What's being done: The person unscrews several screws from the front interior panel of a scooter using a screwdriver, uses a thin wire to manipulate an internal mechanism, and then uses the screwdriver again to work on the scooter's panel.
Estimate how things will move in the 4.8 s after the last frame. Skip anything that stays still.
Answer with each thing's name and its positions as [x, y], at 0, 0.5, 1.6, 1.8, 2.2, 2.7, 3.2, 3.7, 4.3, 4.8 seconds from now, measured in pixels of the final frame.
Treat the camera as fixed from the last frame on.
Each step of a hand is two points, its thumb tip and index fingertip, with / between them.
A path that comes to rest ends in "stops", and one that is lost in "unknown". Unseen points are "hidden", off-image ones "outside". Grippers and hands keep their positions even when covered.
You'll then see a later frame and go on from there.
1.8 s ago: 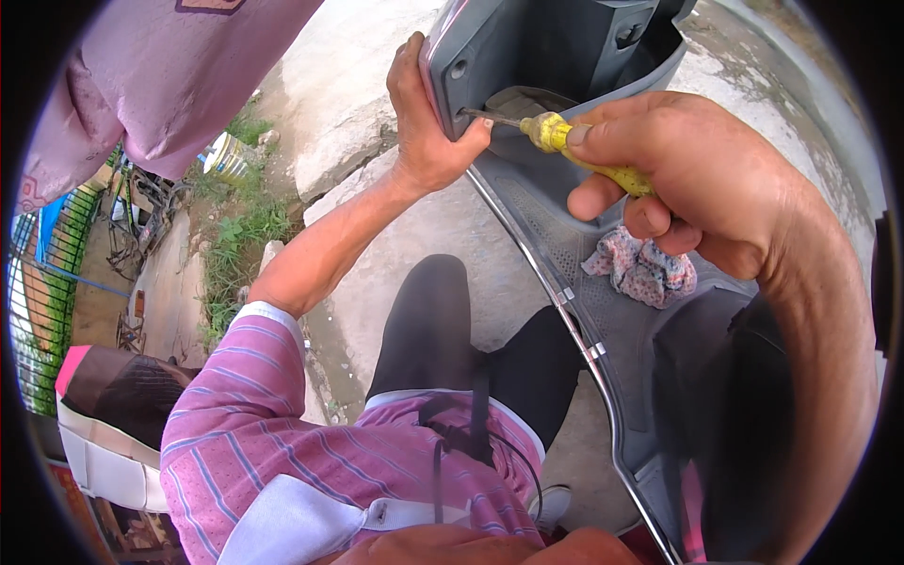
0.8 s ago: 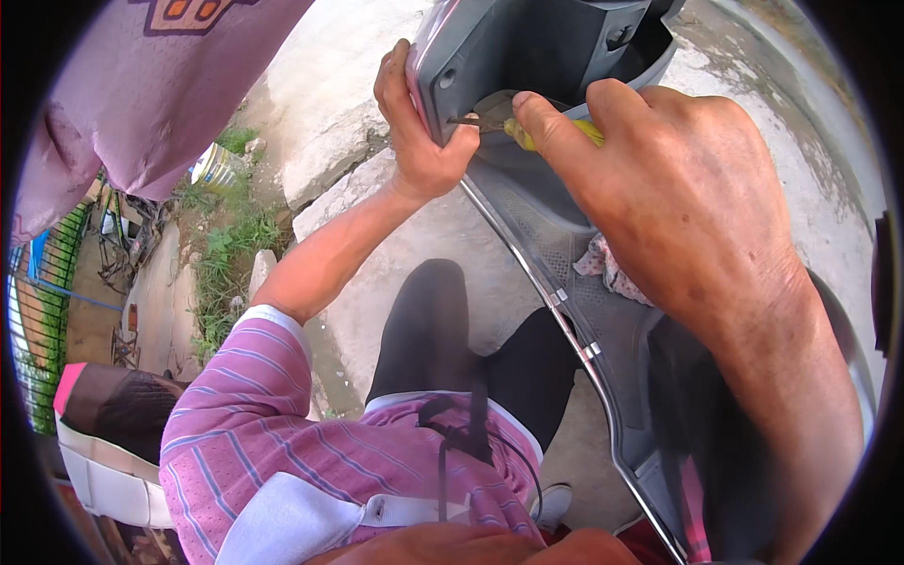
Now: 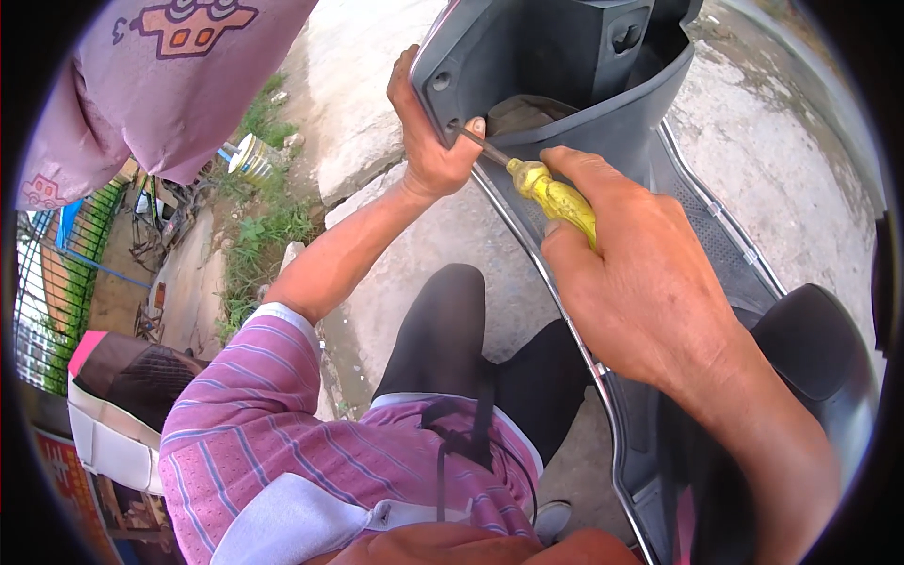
yellow-handled screwdriver: [540, 185] [536, 162] [534, 157] [520, 147] [530, 145] [529, 150] [512, 133] [528, 135] [523, 145] [495, 134]
left hand: [477, 126]/[411, 57] [469, 127]/[408, 55] [472, 128]/[410, 56] [474, 128]/[413, 55] [475, 128]/[413, 59] [484, 125]/[416, 57] [485, 117]/[415, 51] [484, 123]/[415, 53] [481, 119]/[409, 55] [466, 145]/[412, 63]
right hand: [569, 227]/[568, 188] [602, 207]/[575, 163] [571, 188]/[571, 165] [583, 189]/[569, 150] [574, 180]/[567, 120] [551, 159]/[566, 138] [551, 167]/[512, 99] [557, 160]/[567, 132] [542, 160]/[563, 142] [574, 180]/[546, 148]

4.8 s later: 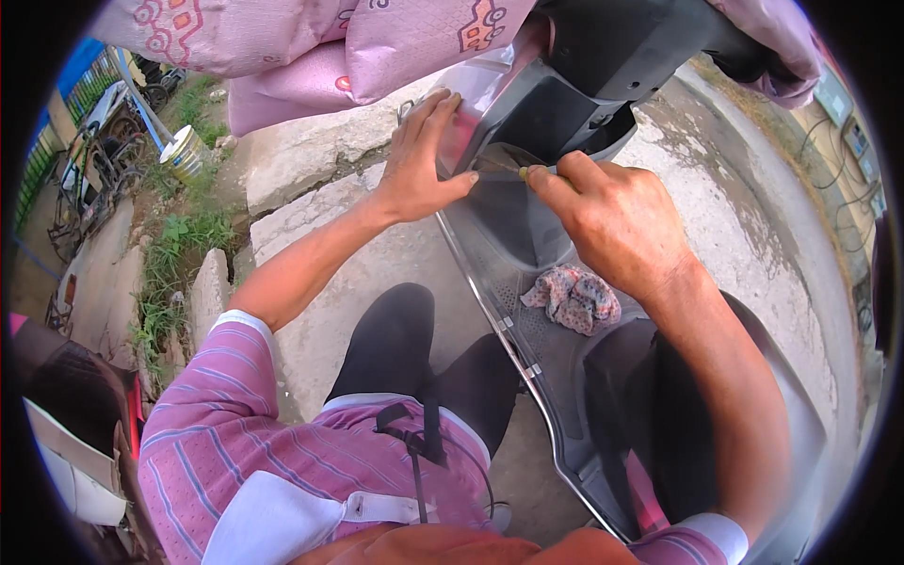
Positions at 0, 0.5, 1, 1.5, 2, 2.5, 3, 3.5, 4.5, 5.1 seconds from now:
yellow-handled screwdriver: [527, 174] [550, 177] [547, 174] [552, 179] [544, 177] [543, 175] [533, 176] [565, 186] [551, 206] [547, 206]
left hand: [466, 174]/[452, 100] [524, 146]/[544, 172] [517, 149]/[554, 168] [514, 150]/[555, 161] [506, 149]/[546, 159] [504, 148]/[543, 158] [434, 118]/[461, 115] [516, 109]/[524, 74] [505, 104]/[517, 69] [502, 99]/[513, 68]
right hand: [571, 210]/[560, 189] [576, 193]/[573, 149] [590, 214]/[590, 179] [586, 200]/[593, 188] [569, 202]/[586, 187] [572, 202]/[589, 180] [553, 202]/[565, 174] [593, 206]/[610, 172] [566, 229]/[590, 214] [563, 231]/[588, 214]

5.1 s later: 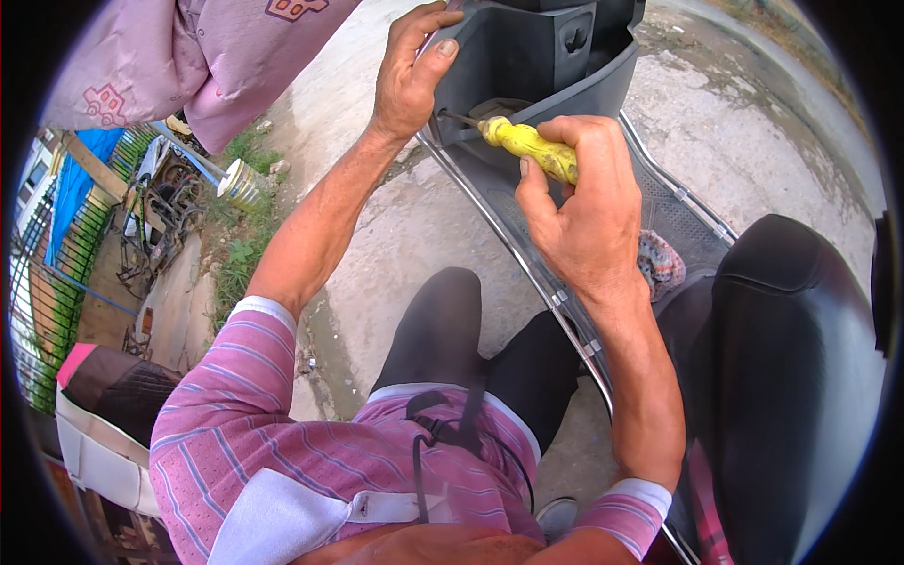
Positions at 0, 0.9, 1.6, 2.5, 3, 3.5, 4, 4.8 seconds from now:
yellow-handled screwdriver: [506, 134] [489, 118] [493, 118] [501, 113] [491, 116] stops
left hand: [446, 47]/[454, 17] [445, 48]/[455, 16] [431, 42]/[455, 17] [399, 33]/[455, 19] [402, 34]/[452, 21] [409, 36]/[452, 21] [414, 41]/[453, 22] [422, 46]/[453, 22]
right hand: [539, 161]/[558, 130] [520, 133]/[527, 96] [523, 138]/[521, 64] [540, 117]/[548, 57] [537, 124]/[540, 63] [533, 118]/[538, 64] [529, 125]/[524, 56] [517, 134]/[507, 53]

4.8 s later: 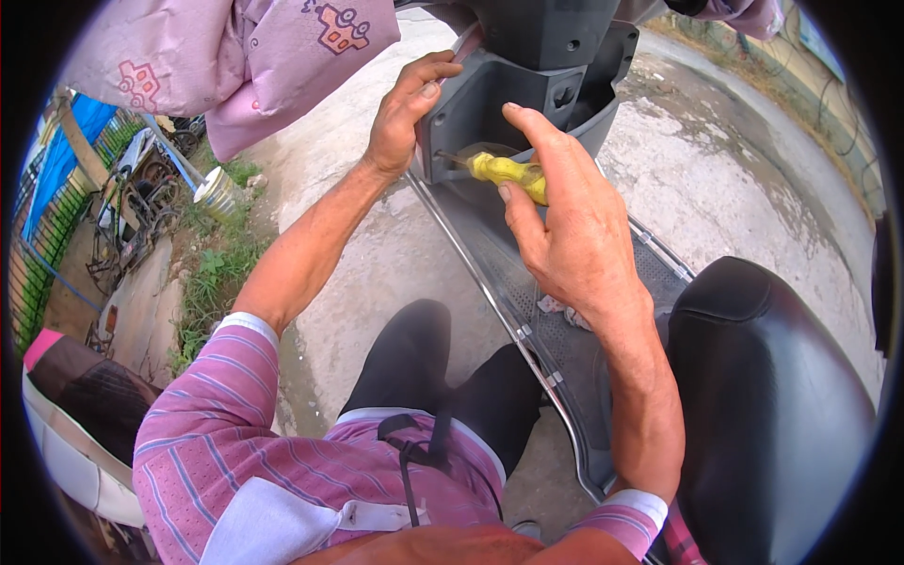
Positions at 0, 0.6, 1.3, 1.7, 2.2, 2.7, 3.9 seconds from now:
right hand: [508, 186]/[512, 117] [522, 179]/[539, 98] [525, 179]/[532, 103] [528, 172]/[534, 107] [523, 174]/[527, 105] [512, 175]/[508, 104] [521, 168]/[531, 110]

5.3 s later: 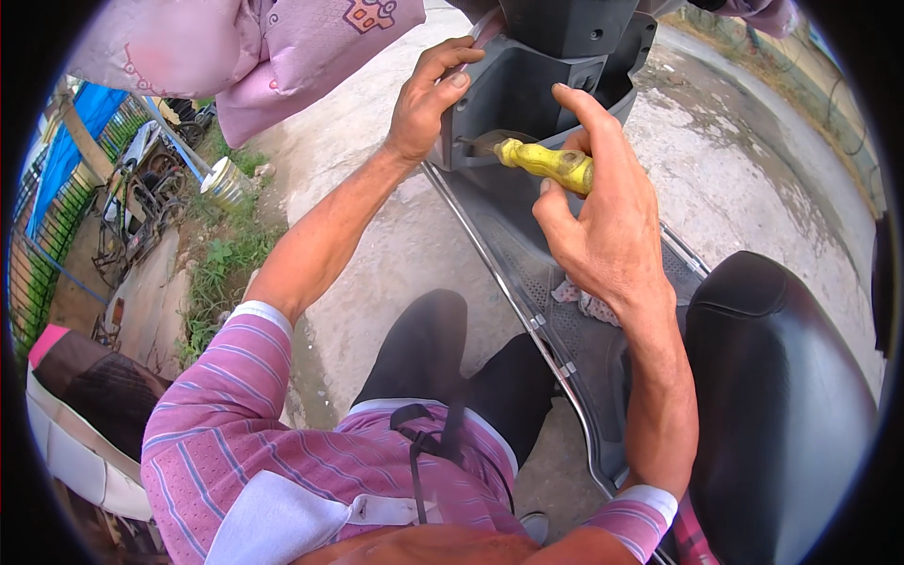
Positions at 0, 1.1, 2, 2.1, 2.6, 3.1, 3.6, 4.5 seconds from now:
yellow-handled screwdriver: [518, 154] [524, 157] [524, 154] [527, 155] [529, 159] [572, 210] [472, 210] [511, 219]
left hand: [459, 83]/[479, 55] [461, 83]/[480, 55] [461, 84]/[479, 54] [463, 84]/[480, 54] [460, 80]/[480, 56] [458, 81]/[479, 53] [436, 75]/[468, 57] [443, 82]/[467, 56]
right hand: [553, 159]/[568, 94] [554, 168]/[581, 109] [558, 166]/[582, 108] [564, 172]/[585, 115] [568, 187]/[579, 131] [535, 246]/[530, 241] [415, 251]/[422, 251] [519, 268]/[534, 245]

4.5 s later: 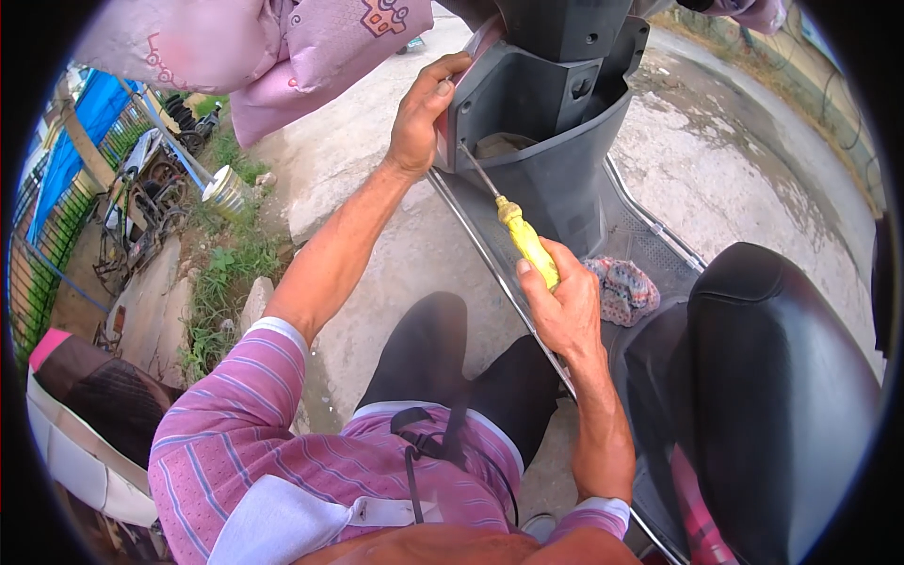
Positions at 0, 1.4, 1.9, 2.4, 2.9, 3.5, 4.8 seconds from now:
yellow-handled screwdriver: [513, 218] [495, 193] [493, 218] [504, 221] [521, 218] [514, 218] [521, 189]
right hand: [522, 264]/[535, 242] [509, 237]/[531, 212] [499, 267]/[525, 227] [459, 259]/[467, 256] [454, 260]/[467, 260] [529, 266]/[546, 242] [547, 229]/[560, 213]

